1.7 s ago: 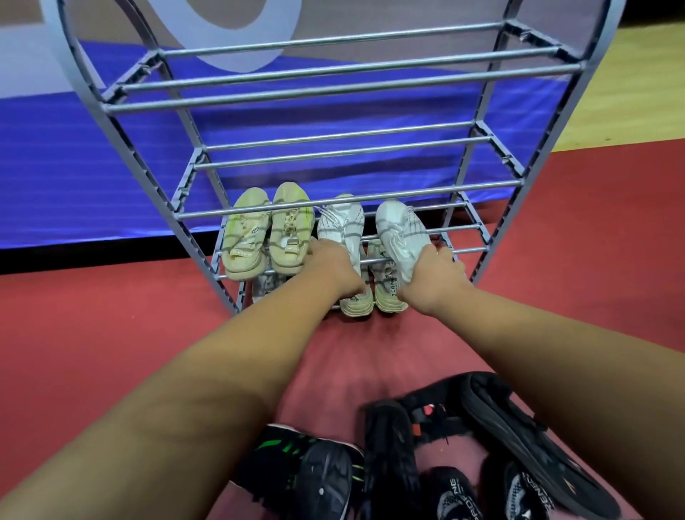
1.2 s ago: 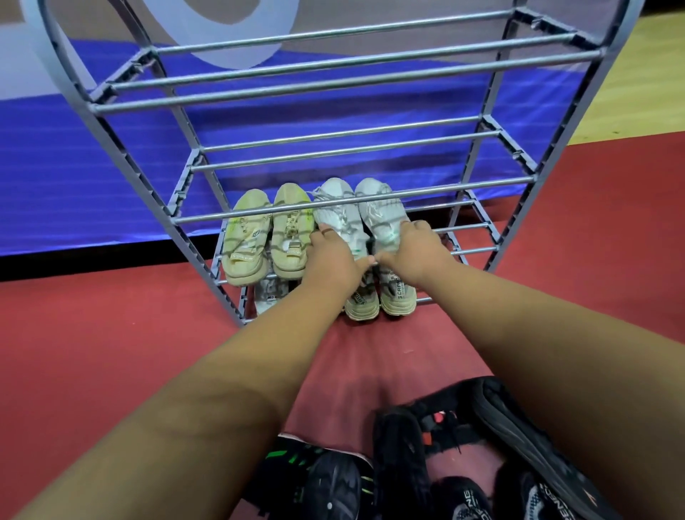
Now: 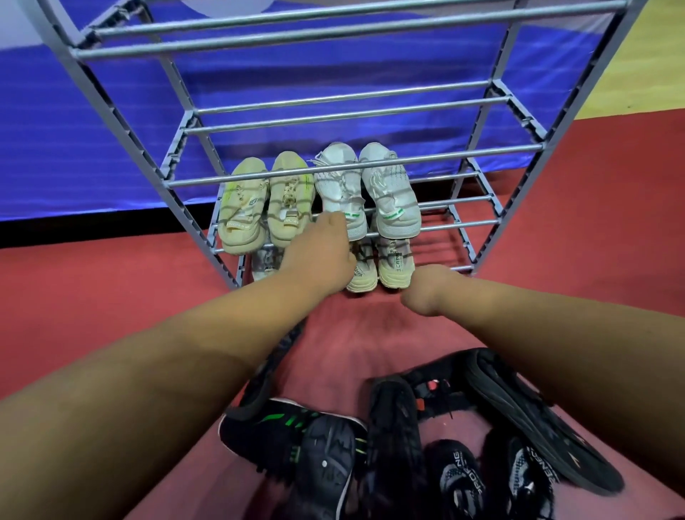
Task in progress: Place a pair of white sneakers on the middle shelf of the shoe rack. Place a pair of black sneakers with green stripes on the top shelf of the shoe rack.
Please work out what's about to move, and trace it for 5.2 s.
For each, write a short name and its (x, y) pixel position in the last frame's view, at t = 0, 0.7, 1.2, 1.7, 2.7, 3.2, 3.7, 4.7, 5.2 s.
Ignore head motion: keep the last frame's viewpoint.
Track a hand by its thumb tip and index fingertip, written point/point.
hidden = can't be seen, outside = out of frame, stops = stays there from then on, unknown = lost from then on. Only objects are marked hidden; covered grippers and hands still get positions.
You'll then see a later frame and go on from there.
black sneaker with green stripes: (324, 469) (320, 499) (334, 427) (336, 358) (338, 374) (341, 371) (342, 362) (322, 424) (326, 422)
black sneaker with green stripes: (276, 434) (276, 434) (276, 434) (276, 434) (276, 434) (301, 416) (306, 412) (280, 355) (283, 350)
black sneaker with small orange marks: (394, 448) (386, 471) (399, 416) (401, 334) (449, 355) (413, 321) stops
left hand: (343, 251)/(338, 236) (300, 485)/(297, 446) (335, 388)/(330, 373) (328, 372)/(335, 326) (340, 455)/(316, 378) (286, 429)/(258, 392) (297, 438)/(271, 436) (243, 347)/(241, 351) (297, 433)/(293, 396)
right hand: (410, 290)/(416, 300) (390, 412)/(381, 398) (391, 340)/(384, 334) (422, 286)/(425, 293) (439, 352)/(445, 346) (357, 386)/(371, 372) (347, 370)/(357, 372) (343, 379)/(325, 367) (351, 378)/(312, 350)

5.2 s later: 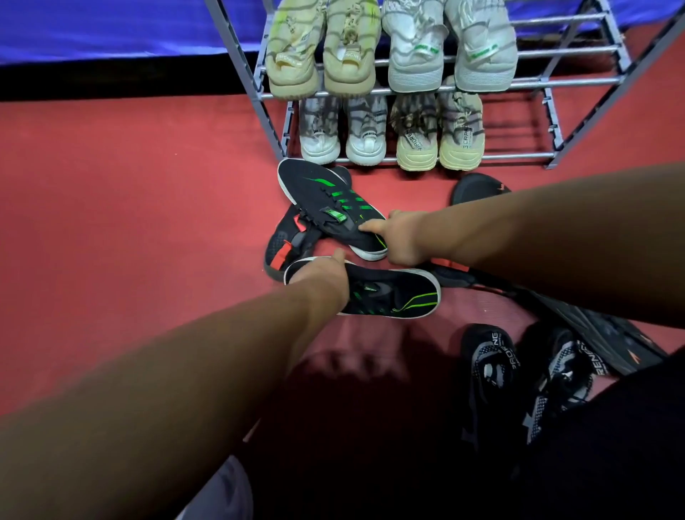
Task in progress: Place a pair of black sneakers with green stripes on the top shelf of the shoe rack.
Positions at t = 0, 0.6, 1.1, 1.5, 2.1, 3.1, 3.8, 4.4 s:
black sneaker with green stripes: (366, 289) (335, 259) (317, 228) (324, 230) (327, 235) (313, 216) outside outside
black sneaker with green stripes: (332, 208) (353, 215) (348, 210) (367, 232) (366, 231) (391, 184) outside outside
left hand: (337, 296)/(334, 264) (304, 206)/(307, 171) (363, 304)/(344, 267) (372, 291)/(329, 271) (370, 283)/(324, 266) (337, 210)/(328, 226) outside outside
right hand: (397, 252)/(358, 223) (394, 245)/(386, 238) (384, 251)/(378, 241) (383, 282)/(406, 271) (363, 286)/(389, 215) (415, 202)/(436, 199) outside outside

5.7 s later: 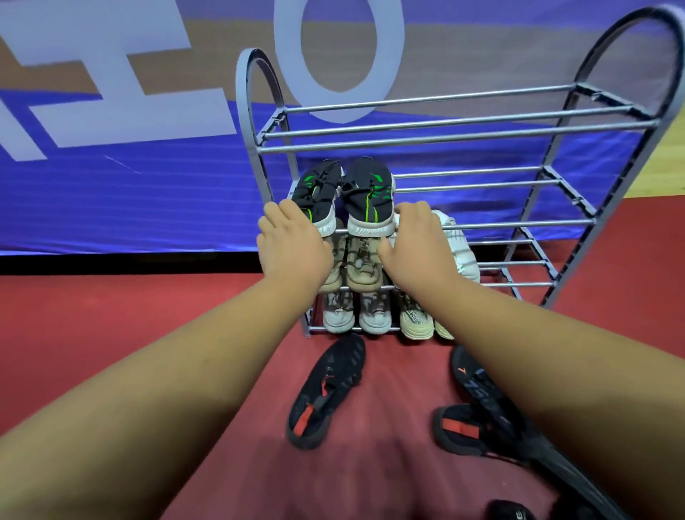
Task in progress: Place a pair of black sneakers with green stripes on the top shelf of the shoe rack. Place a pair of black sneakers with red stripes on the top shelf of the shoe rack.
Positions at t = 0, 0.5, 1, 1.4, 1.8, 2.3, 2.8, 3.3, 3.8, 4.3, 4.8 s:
black sneaker with small orange marks: (487, 399) (487, 399) (494, 382) (481, 379) (420, 391) (408, 398) (405, 400) (407, 385) (421, 376) (448, 254) (441, 173)
black sneaker with small orange marks: (567, 472) (567, 472) (567, 472) (567, 472) (567, 472) (595, 474) (464, 385) (459, 383) (477, 370) (519, 251) (527, 161)
black sneaker with red stripe: (325, 390) (325, 390) (345, 365) (363, 373) (356, 383) stops
left hand: (313, 242)/(288, 219) (360, 358)/(348, 339) (348, 408)/(312, 389) (378, 405)/(344, 386) (428, 369)/(424, 386) (397, 399)/(381, 393) (394, 395)/(385, 402) (428, 442)/(378, 383) (435, 387)/(418, 386) (462, 241)/(437, 244) (464, 196)/(427, 200)
right hand: (387, 242)/(397, 223) (428, 366)/(438, 362) (477, 406)/(478, 387) (473, 409)/(506, 370) (425, 386)/(426, 390) (516, 440)/(535, 424) (461, 444)/(449, 419) (432, 403)/(484, 396) (468, 382)/(498, 386) (508, 231)/(537, 253) (519, 176)/(532, 188)

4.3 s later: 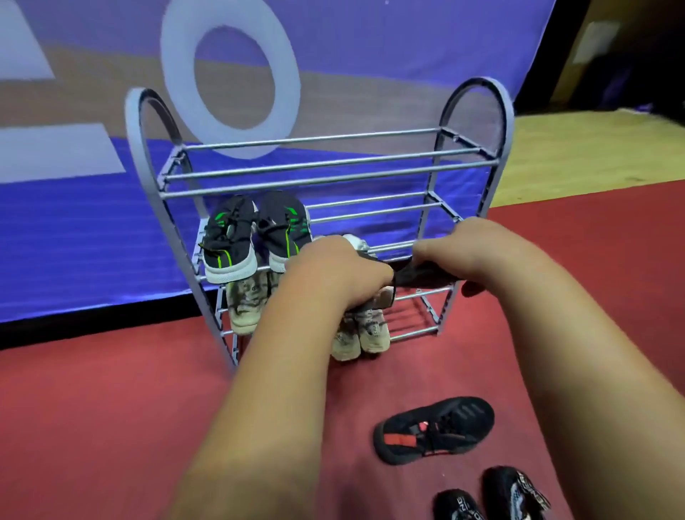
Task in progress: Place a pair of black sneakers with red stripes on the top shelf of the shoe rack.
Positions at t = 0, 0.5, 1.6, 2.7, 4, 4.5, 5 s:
black sneaker with small orange marks: (369, 281) (353, 206) (340, 220) (341, 237) stops
black sneaker with small orange marks: (426, 272) (418, 199) (387, 219) (392, 223) stops
black sneaker with red stripe: (299, 419) (299, 419) (299, 419) (299, 419) (299, 419) (310, 408) (298, 424)
black sneaker with red stripe: (433, 430) (433, 430) (433, 430) (436, 432) (438, 445) (439, 444) (357, 437)
black sneaker with white stripes: (514, 494) (514, 494) (514, 494) (514, 494) (528, 514) (528, 500) (528, 500)
left hand: (382, 272)/(361, 276) (377, 230)/(345, 235) (362, 251)/(335, 228) (389, 465)/(378, 431) (384, 455)/(386, 450) (312, 435)/(295, 410) (312, 479)/(289, 455)
right hand: (415, 257)/(439, 272) (416, 211)/(427, 220) (394, 234)/(405, 218) (455, 472)/(481, 442) outside/(483, 484) (391, 467)/(396, 448) (366, 493)/(379, 477)

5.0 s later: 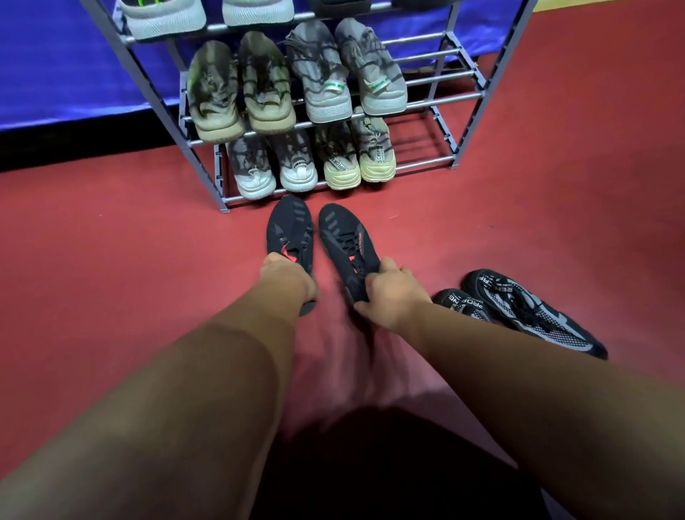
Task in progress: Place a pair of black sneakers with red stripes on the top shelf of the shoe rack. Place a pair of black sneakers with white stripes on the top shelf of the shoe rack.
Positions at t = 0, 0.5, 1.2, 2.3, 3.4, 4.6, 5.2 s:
black sneaker with red stripe: (290, 247) (289, 242) (198, 86) outside outside outside outside
black sneaker with red stripe: (350, 253) (348, 247) (344, 42) outside outside outside outside
black sneaker with white stripes: (462, 306) (462, 306) (462, 306) (462, 306) (462, 306) (462, 306) (506, 349)
black sneaker with white stripes: (533, 313) (533, 313) (533, 313) (533, 313) (533, 313) (533, 313) (557, 314)
left hand: (307, 295)/(285, 277) (322, 292)/(264, 265) (237, 101)/(208, 109) outside outside (269, 53)/(256, 43) (472, 312)/(443, 297)
right hand: (358, 304)/(372, 293) (349, 299)/(376, 261) (363, 58)/(376, 45) outside outside (366, 52)/(359, 28) (493, 310)/(495, 265)

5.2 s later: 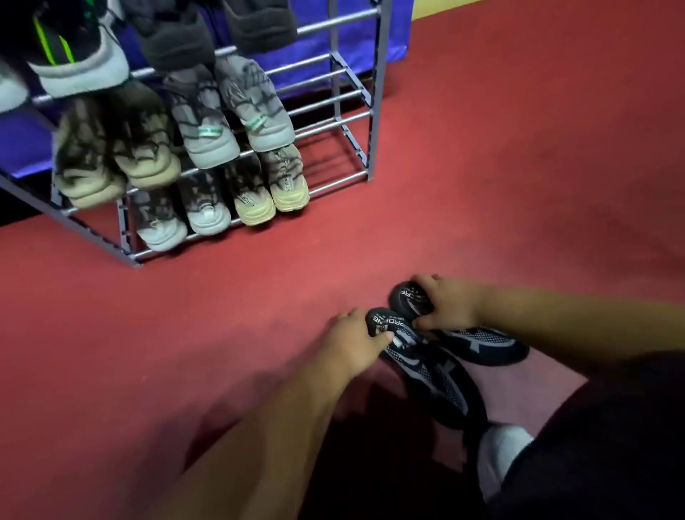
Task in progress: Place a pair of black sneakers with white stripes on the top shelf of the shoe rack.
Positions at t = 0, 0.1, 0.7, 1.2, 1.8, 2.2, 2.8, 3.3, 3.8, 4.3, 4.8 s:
black sneaker with white stripes: (425, 367) (425, 367) (391, 351) (284, 286) (284, 282) (283, 273) (208, 47) hidden hidden outside outside
black sneaker with white stripes: (460, 327) (458, 327) (401, 290) (369, 283) (375, 273) (373, 265) outside hidden hidden hidden outside
left hand: (393, 332)/(369, 319) (394, 335)/(373, 316) (347, 323)/(329, 319) (294, 317)/(285, 333) (313, 313)/(263, 298) (311, 309)/(264, 293) (304, 116)/(269, 154) unknown
right hand: (413, 325)/(414, 277) (414, 330)/(415, 273) (386, 310)/(366, 270) (386, 316)/(350, 292) (376, 328)/(399, 259) (375, 308)/(391, 254) (322, 103)/(333, 68) outside outside outside outside

